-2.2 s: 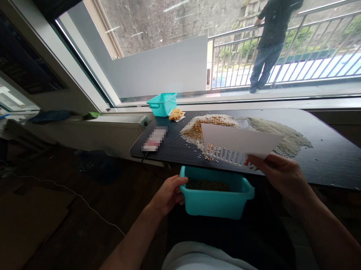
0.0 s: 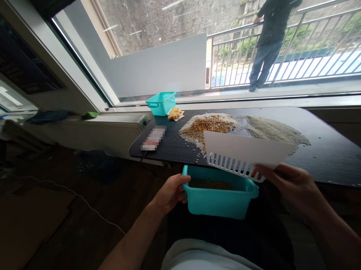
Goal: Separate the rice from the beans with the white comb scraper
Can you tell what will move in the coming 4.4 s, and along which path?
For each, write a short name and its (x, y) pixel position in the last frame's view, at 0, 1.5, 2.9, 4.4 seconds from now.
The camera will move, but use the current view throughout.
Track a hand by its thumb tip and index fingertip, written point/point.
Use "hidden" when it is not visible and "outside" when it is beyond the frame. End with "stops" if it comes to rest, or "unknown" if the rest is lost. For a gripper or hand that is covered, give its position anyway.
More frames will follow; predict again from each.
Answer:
white comb scraper: (244, 154) (253, 141) (248, 154) (246, 135)
right hand: (255, 166)/(252, 164) (259, 151)/(260, 155) (262, 167)/(258, 168) (253, 148)/(253, 152)

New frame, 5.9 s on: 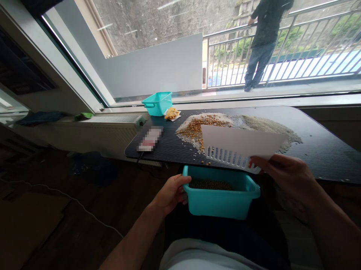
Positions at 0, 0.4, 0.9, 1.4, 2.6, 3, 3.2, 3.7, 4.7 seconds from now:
white comb scraper: (240, 147) (236, 146) (249, 138) (243, 140) (242, 143) (226, 138) (232, 137) (224, 139) (226, 142)
right hand: (251, 159)/(252, 165) (249, 157)/(249, 162) (256, 149)/(258, 157) (252, 150)/(253, 157) (249, 155)/(250, 160) (236, 148)/(237, 154) (241, 148)/(241, 153) (233, 149)/(234, 153) (237, 151)/(236, 156)

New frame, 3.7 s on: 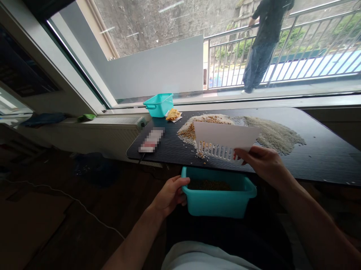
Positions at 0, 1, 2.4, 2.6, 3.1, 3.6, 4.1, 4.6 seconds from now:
white comb scraper: (225, 140) (226, 143) (227, 151) (224, 146) (216, 149) (213, 151) (211, 152) (250, 143)
teal plastic tub with beans: (217, 194) (217, 194) (213, 192) (213, 193) (208, 191) (194, 187) (200, 189) (217, 193)
left hand: (191, 177)/(180, 187) (191, 178)/(180, 187) (188, 177)/(178, 186) (187, 176)/(176, 187) (183, 176)/(172, 186) (172, 175)/(161, 187) (176, 175)/(166, 187) (190, 178)/(180, 187)
right hand: (233, 150)/(234, 154) (237, 153)/(237, 157) (242, 160)/(239, 162) (237, 156)/(236, 160) (229, 157)/(230, 161) unknown

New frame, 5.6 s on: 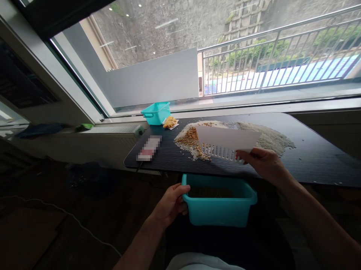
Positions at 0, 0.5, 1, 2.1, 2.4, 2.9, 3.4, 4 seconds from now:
white comb scraper: (225, 143) (232, 144) (225, 150) (227, 152) (214, 158) (223, 145) (216, 150) (222, 149)
teal plastic tub with beans: (218, 202) (218, 202) (218, 202) (217, 201) (216, 202) (216, 201) (215, 202) (208, 200)
left hand: (191, 185)/(182, 194) (191, 185)/(182, 194) (191, 185)/(181, 196) (189, 185)/(180, 195) (189, 185)/(179, 196) (189, 185)/(179, 196) (188, 185)/(178, 196) (183, 183)/(172, 196)
right hand: (234, 151)/(236, 155) (241, 154)/(244, 159) (235, 161)/(237, 165) (238, 161)/(240, 166) (228, 168)/(228, 169) (232, 155)/(234, 160) (227, 157)/(229, 162) (233, 158)/(235, 162)

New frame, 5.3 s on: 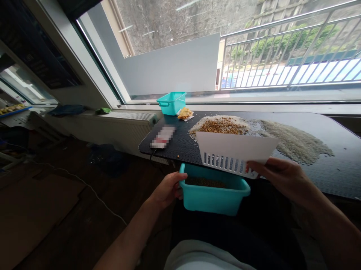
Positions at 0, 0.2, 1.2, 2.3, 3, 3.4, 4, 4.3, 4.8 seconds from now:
white comb scraper: (234, 153) (202, 141) (245, 153) (256, 144) (254, 142) (255, 145) (247, 157) (243, 147) (245, 141)
teal plastic tub with beans: (213, 191) (194, 185) (231, 197) stops
left hand: (189, 174)/(178, 184) (173, 172)/(162, 183) (204, 177)/(192, 185) stops
right hand: (247, 163)/(246, 165) (211, 149)/(213, 155) (253, 166)/(251, 164) (263, 153)/(263, 158) (263, 152)/(262, 156) (265, 155)/(264, 160) (263, 169)/(262, 170) (254, 158)/(256, 163) (253, 150)/(254, 154)

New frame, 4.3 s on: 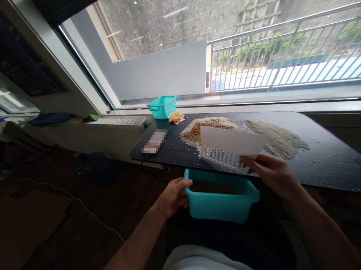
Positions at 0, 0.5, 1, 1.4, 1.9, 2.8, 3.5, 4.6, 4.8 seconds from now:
white comb scraper: (230, 146) (231, 141) (228, 142) (226, 144) (228, 148) (219, 154) (214, 149) (190, 152) (219, 142)
teal plastic tub with beans: (220, 197) (221, 197) (220, 196) (220, 197) (220, 197) (215, 195) (203, 192) (185, 188) (192, 191)
left hand: (194, 179)/(183, 189) (193, 180)/(183, 189) (194, 180)/(183, 189) (193, 179)/(182, 189) (194, 180)/(183, 189) (190, 179)/(179, 188) (179, 177)/(169, 187) (163, 176)/(152, 188) (170, 177)/(160, 190)
right hand: (240, 157)/(242, 161) (239, 149)/(240, 153) (238, 150)/(239, 154) (240, 152)/(239, 155) (242, 156)/(240, 160) (231, 164)/(230, 165) (221, 160)/(220, 158) (201, 160)/(200, 160) (230, 153)/(229, 153)

